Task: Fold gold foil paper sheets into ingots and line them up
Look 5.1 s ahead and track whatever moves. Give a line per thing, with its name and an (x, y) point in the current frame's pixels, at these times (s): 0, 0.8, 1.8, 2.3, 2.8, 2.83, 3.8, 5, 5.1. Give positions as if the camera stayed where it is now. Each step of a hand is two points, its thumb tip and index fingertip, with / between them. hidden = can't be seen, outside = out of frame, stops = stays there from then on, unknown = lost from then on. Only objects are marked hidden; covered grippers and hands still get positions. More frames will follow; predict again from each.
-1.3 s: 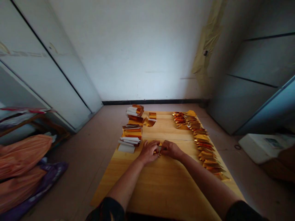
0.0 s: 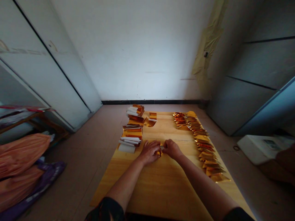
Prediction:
gold foil paper sheet: (160, 151) (162, 148) (164, 146) (165, 146) (165, 146) stops
left hand: (158, 156)/(161, 153) (160, 155)/(164, 150) (161, 147)/(162, 147) (161, 149)/(162, 148) (161, 149)/(163, 148) (161, 149)/(163, 148) (162, 147)/(162, 148) (157, 144)/(161, 139) (157, 144)/(161, 139)
right hand: (164, 149)/(164, 148) (166, 155)/(164, 156) (170, 150)/(170, 152) (167, 151)/(169, 152) (167, 151)/(169, 152) (167, 151)/(169, 151) (170, 149)/(169, 151) (172, 144)/(171, 144) (172, 144)/(171, 144)

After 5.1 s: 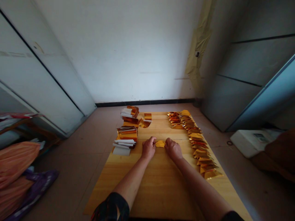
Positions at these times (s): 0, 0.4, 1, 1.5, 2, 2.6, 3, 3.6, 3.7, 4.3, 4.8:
left hand: (153, 145)/(157, 139) (153, 145)/(158, 141) (159, 145)/(160, 145) (159, 144)/(159, 143) (154, 144)/(160, 143) (153, 144)/(156, 142) (152, 144)/(156, 143) (151, 144)/(152, 143) (151, 144)/(152, 144) (152, 145)/(157, 143) (158, 143)/(161, 143)
right hand: (167, 143)/(167, 144) (167, 143)/(167, 144) (169, 142)/(168, 143) (163, 145)/(165, 144) (168, 143)/(166, 142) (157, 143)/(159, 142) (162, 144)/(161, 142) (155, 145)/(161, 138) (156, 145)/(160, 139) (163, 141)/(162, 140) (167, 142)/(166, 140)

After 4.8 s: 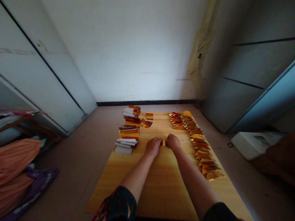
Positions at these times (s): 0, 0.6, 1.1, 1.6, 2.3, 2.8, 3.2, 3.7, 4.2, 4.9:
gold foil paper sheet: (164, 143) (163, 142) (162, 141) (159, 142) (161, 142) (160, 142) (161, 142) (162, 140) (162, 139) (164, 134)
left hand: (159, 143)/(162, 143) (160, 144)/(162, 142) (159, 143)/(160, 143) (154, 140)/(156, 138) (155, 140)/(155, 140) (154, 141)/(156, 137) (155, 141)/(157, 138) (156, 141)/(157, 140) (155, 140)/(156, 138) (155, 136)/(155, 133)
right hand: (168, 143)/(167, 141) (167, 145)/(165, 144) (165, 143)/(165, 143) (163, 141)/(163, 144) (166, 141)/(163, 142) (165, 142)/(164, 143) (166, 141)/(165, 142) (167, 140)/(168, 139) (182, 129)/(180, 124) (169, 139)/(170, 135)

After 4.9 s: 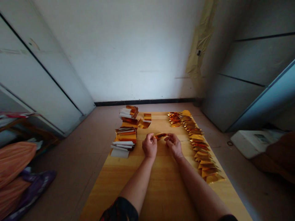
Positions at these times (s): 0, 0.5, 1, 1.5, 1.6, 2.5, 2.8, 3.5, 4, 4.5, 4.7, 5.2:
gold foil paper sheet: (162, 136) (169, 136) (177, 131) (176, 127) stops
left hand: (153, 137)/(153, 135) (162, 136)/(163, 136) (163, 140)/(165, 139) (162, 142)/(164, 142) (162, 142)/(165, 142) (162, 143)/(165, 143) (162, 143)/(165, 143) (155, 142)/(157, 139) (157, 143)/(159, 142) (157, 143)/(160, 143) (157, 143)/(159, 142) (155, 140)/(155, 138)
right hand: (167, 140)/(168, 136) (170, 142)/(168, 138) (177, 135)/(178, 132) (176, 130)/(178, 127) (176, 130)/(178, 127) (174, 128)/(178, 128) (174, 128)/(177, 128) (174, 129)/(177, 127) (174, 128)/(177, 127) (175, 128)/(177, 127) (175, 128)/(178, 128) (168, 138)/(169, 135)

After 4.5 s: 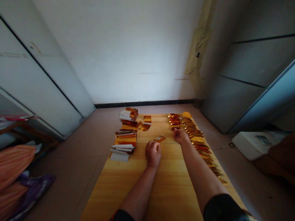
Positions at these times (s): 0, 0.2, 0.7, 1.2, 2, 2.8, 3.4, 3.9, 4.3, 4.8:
gold foil paper sheet: (160, 139) (160, 139) (157, 138) (161, 144) (161, 148) stops
left hand: (157, 146)/(160, 146) (157, 146)/(159, 145) (155, 142)/(155, 140) (155, 148)/(159, 146) (156, 152)/(160, 149) (157, 151)/(160, 149) (158, 150)/(160, 149) (159, 150)/(160, 149) (157, 149)/(159, 147) (156, 148)/(155, 143)
right hand: (175, 130)/(177, 129) (175, 130)/(178, 130) (169, 141)/(169, 138) (166, 142)/(167, 140) (167, 148)/(165, 149) (169, 147)/(166, 147) (167, 145)/(166, 140) (165, 145)/(166, 147) (166, 145)/(164, 142) (166, 147)/(164, 143)

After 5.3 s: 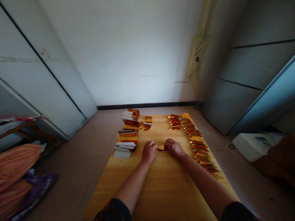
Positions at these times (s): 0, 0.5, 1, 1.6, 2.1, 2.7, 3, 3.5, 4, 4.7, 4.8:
right hand: (167, 146)/(164, 148) (166, 146)/(165, 148) (165, 146)/(164, 147) (167, 146)/(165, 146) (165, 145)/(164, 144) (163, 146)/(163, 145) (164, 147)/(163, 145) (164, 146)/(165, 145) (165, 146)/(166, 145) (167, 145)/(168, 143) (167, 145)/(168, 143)

